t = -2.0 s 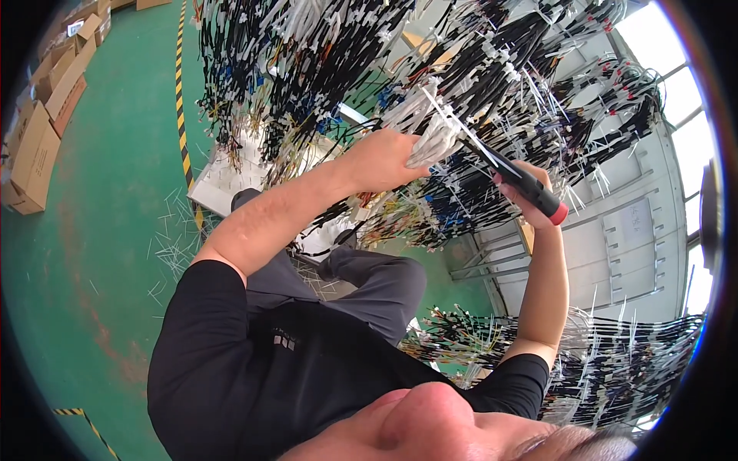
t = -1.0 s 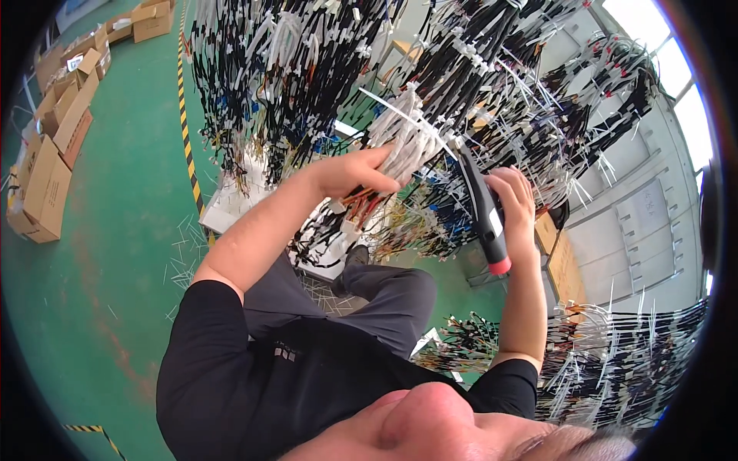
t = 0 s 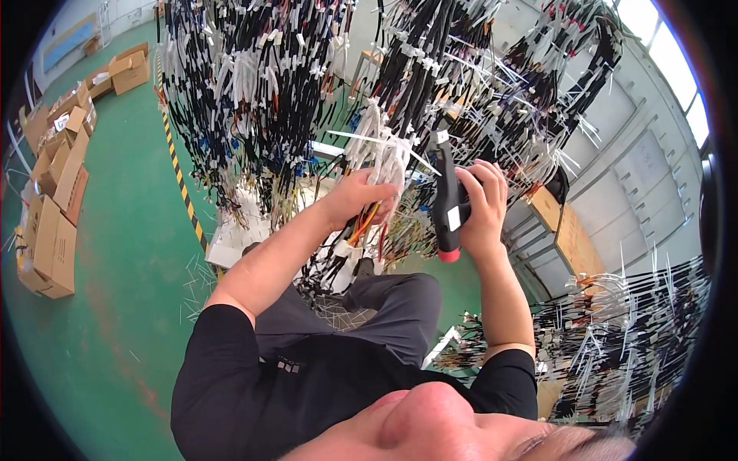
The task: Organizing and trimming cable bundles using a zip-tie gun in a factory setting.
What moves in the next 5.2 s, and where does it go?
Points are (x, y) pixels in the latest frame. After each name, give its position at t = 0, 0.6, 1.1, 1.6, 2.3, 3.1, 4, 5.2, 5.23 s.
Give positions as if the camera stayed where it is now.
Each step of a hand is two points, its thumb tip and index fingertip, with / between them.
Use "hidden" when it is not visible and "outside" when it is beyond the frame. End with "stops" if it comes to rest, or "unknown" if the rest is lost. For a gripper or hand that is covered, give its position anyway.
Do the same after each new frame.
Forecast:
black zip-tie gun with red cap: (446, 198) (485, 178) (482, 191) (472, 184) (450, 206) (477, 195) (455, 193) (486, 100) (487, 99)
black cable bundle with white sleeves: (386, 138) (378, 137) (381, 138) (376, 137) (374, 130) (378, 132) (377, 128) (389, 113) (389, 113)
left hand: (394, 189)/(394, 191) (393, 185)/(389, 177) (397, 185)/(391, 177) (392, 176)/(370, 169) (379, 172)/(387, 178) (392, 178)/(385, 162) (382, 173)/(383, 162) (406, 75)/(412, 86) (405, 74)/(411, 84)
right hand: (456, 198)/(460, 170) (462, 198)/(457, 171) (455, 208)/(454, 175) (448, 201)/(447, 168) (454, 206)/(457, 175) (468, 209)/(466, 173) (469, 190)/(468, 161) (462, 106)/(469, 96) (464, 106)/(470, 97)

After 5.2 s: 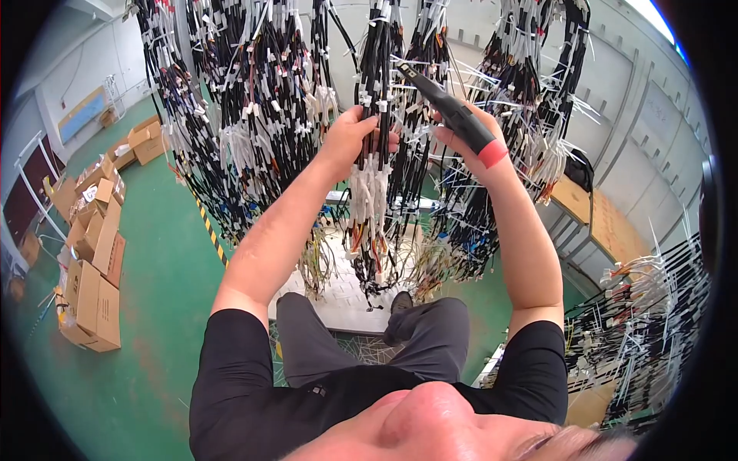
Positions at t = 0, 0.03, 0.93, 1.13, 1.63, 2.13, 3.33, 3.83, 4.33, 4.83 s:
black zip-tie gun with red cap: (458, 116) (459, 115) (465, 110) (462, 112) (484, 80) (449, 81) (448, 75) (450, 96) (427, 165) (427, 188)
black cable bundle with white sleeves: (371, 156) (371, 156) (363, 156) (360, 158) (353, 156) (340, 161) (336, 162) (343, 159) (352, 161) (358, 154)
left hand: (377, 115)/(387, 123) (376, 114)/(386, 121) (385, 119)/(381, 129) (378, 123)/(366, 128) (356, 121)/(350, 106) (365, 112)/(356, 107) (367, 109)/(358, 107) (371, 109)/(363, 107) (384, 128)/(373, 119) (385, 134)/(371, 115)
right hand: (434, 131)/(441, 118) (436, 130)/(442, 118) (440, 128)/(447, 119) (439, 130)/(446, 120) (465, 102)/(456, 79) (441, 110)/(430, 86) (435, 107)/(417, 79) (428, 124)/(423, 112) (446, 164)/(437, 136) (420, 189)/(431, 167)

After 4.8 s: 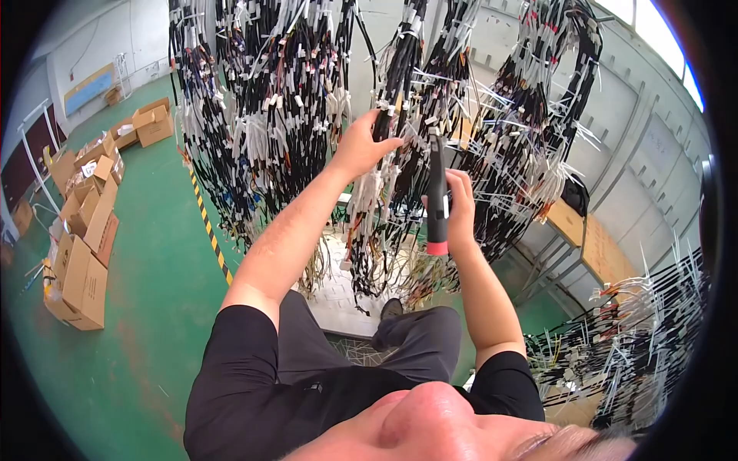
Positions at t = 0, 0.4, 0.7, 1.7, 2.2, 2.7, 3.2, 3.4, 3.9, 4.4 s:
black zip-tie gun with red cap: (437, 196) (421, 265) (409, 282) (411, 271) (378, 261) (376, 264) (382, 268) (383, 271) (441, 280) (447, 174)
black cable bundle with white sleeves: (381, 156) (373, 153) (382, 160) (391, 144) (391, 144) (391, 144) (391, 144) (391, 144) (391, 144) hidden
black cable bundle with white zip ties: hidden (431, 143) (431, 143) (431, 143) (431, 143) (431, 143) (431, 143) (432, 138) (422, 150) (399, 139)
left hand: (404, 141)/(391, 122) (385, 140)/(380, 133) (385, 146)/(381, 131) (315, 324)/(318, 323) (330, 314)/(337, 307) (435, 148)/(413, 117) (443, 122)/(450, 119) (443, 131)/(436, 129) (436, 140)/(433, 140) (430, 124)/(422, 127)
right hand: (430, 197)/(443, 177) (418, 264)/(425, 245) (403, 281)/(412, 266) (395, 271)/(406, 262) (366, 268)/(378, 255) (371, 273)/(382, 262) (369, 273)/(377, 261) (370, 278)/(376, 267) (418, 287)/(417, 262) (443, 197)/(446, 189)

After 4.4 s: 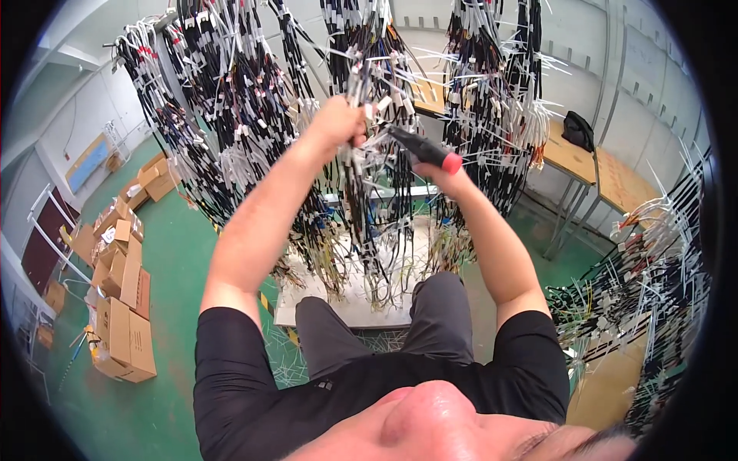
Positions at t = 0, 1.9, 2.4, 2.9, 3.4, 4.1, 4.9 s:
black zip-tie gun with red cap: (422, 148) (427, 207) (495, 143) (468, 68) (454, 64) (444, 54) (440, 62)
black cable bundle with white zip ties: (356, 129) (323, 157) (370, 147) (375, 146) (357, 151) (356, 153) (353, 156)
left hand: (379, 106)/(373, 112) (323, 146)/(345, 138) (377, 135)/(382, 142) (391, 140)/(388, 143) (357, 128)/(362, 147) (357, 121)/(362, 147) (360, 120)/(364, 146)
right hand: (425, 170)/(426, 162) (416, 214)/(417, 202) (477, 165)/(470, 140) (460, 93)/(452, 74) (448, 93)/(440, 73) (436, 82)/(432, 65) (433, 92)/(427, 75)

